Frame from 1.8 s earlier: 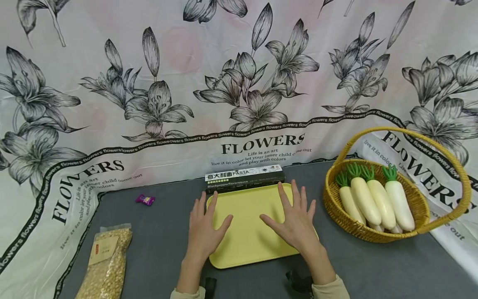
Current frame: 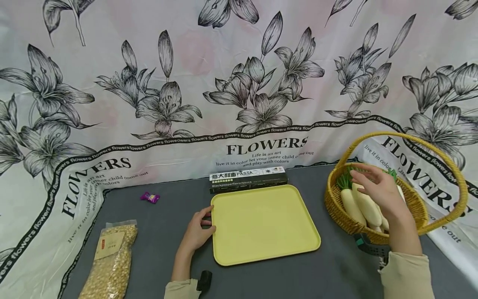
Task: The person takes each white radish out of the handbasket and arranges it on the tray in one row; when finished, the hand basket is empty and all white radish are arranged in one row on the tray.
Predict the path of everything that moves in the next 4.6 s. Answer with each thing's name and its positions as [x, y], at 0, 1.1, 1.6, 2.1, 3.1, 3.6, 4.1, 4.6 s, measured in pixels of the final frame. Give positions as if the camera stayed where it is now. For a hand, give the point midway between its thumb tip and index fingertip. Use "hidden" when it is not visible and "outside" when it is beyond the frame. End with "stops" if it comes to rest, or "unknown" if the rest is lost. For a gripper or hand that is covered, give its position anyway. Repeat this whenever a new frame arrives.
white radish with green leaves: [400, 194] hidden hidden [394, 183] [352, 187] [331, 186] [313, 186] [283, 192]

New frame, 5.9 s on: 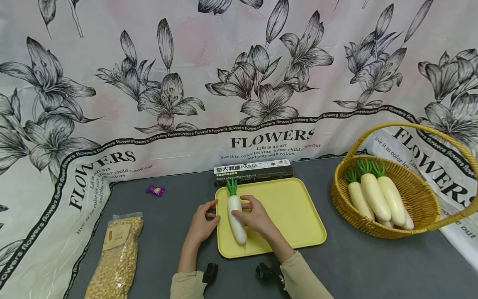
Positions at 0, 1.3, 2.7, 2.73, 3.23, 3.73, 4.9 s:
right hand: [239, 203] [239, 204] [246, 198] [246, 197] [266, 184] [309, 159] unknown

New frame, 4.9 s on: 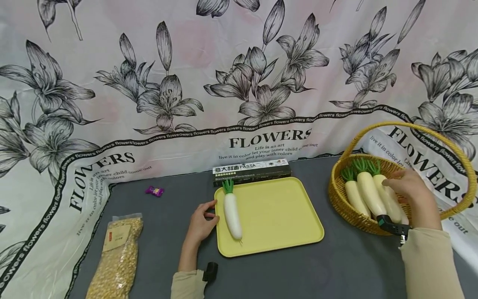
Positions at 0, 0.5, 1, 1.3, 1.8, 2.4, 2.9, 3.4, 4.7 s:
cream-white radish with green leaves: [386, 195] [388, 188] [389, 182] [385, 174] [365, 171] [346, 179] [318, 182] [303, 186] [265, 202]

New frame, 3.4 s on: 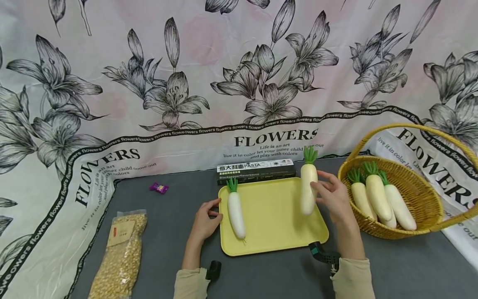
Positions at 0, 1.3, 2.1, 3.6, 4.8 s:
cream-white radish with green leaves: [308, 187] [270, 202] [251, 211] stops
right hand: [318, 175] [275, 189] [255, 198] [276, 183] [380, 162]

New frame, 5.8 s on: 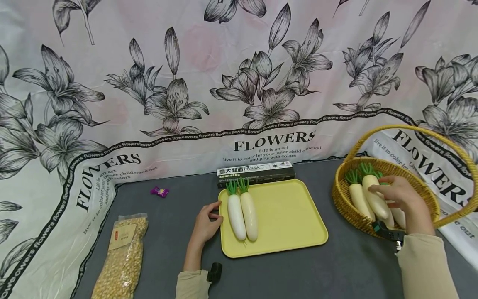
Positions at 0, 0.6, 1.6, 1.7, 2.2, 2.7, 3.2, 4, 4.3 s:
cream-white radish with green leaves: [372, 192] [368, 186] [348, 181] [346, 181] [330, 182] [299, 191] [281, 199] [268, 213] [266, 215]

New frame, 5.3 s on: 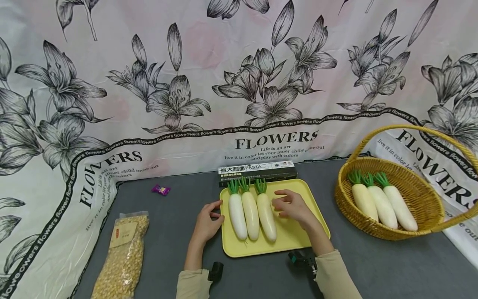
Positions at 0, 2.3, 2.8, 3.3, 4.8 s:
white radish with green leaves: [400, 207] hidden hidden [381, 183] [300, 199]

